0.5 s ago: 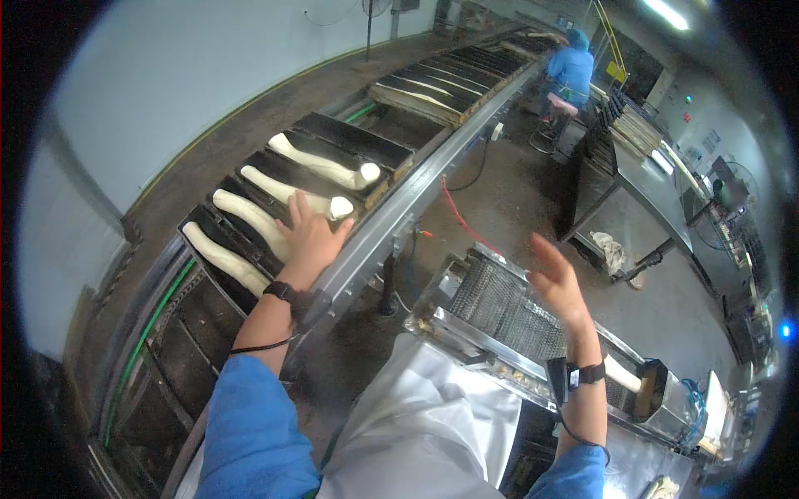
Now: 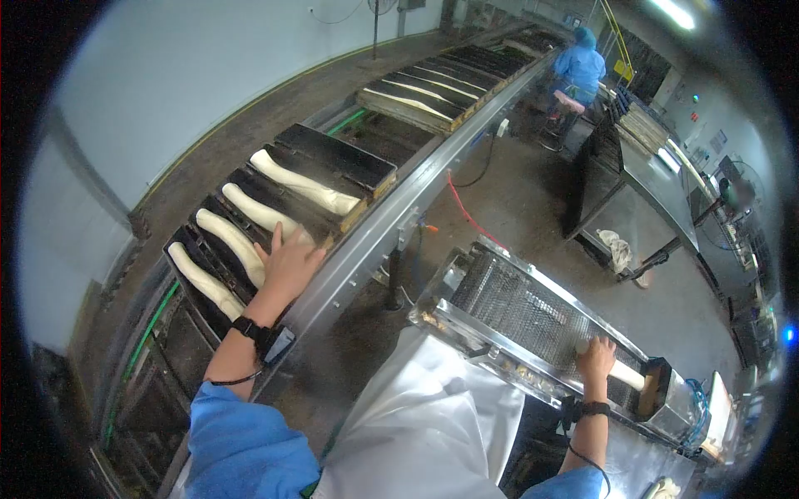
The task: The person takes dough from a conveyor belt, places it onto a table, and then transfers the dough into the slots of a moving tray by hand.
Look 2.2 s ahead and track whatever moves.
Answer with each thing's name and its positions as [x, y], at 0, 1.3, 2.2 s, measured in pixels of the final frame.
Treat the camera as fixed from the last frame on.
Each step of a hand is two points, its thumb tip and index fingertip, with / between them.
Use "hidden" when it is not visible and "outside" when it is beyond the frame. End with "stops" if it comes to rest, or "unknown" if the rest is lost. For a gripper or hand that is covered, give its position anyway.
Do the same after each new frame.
long pale dough log: [623, 373] [264, 237] hidden
long pale dough strip: [263, 215] [205, 306] hidden
left hand: [323, 254]/[316, 251] [380, 268]/[391, 258] [422, 232]/[425, 213]
right hand: [587, 353]/[595, 339] [601, 429]/[615, 429] [623, 407]/[639, 412]

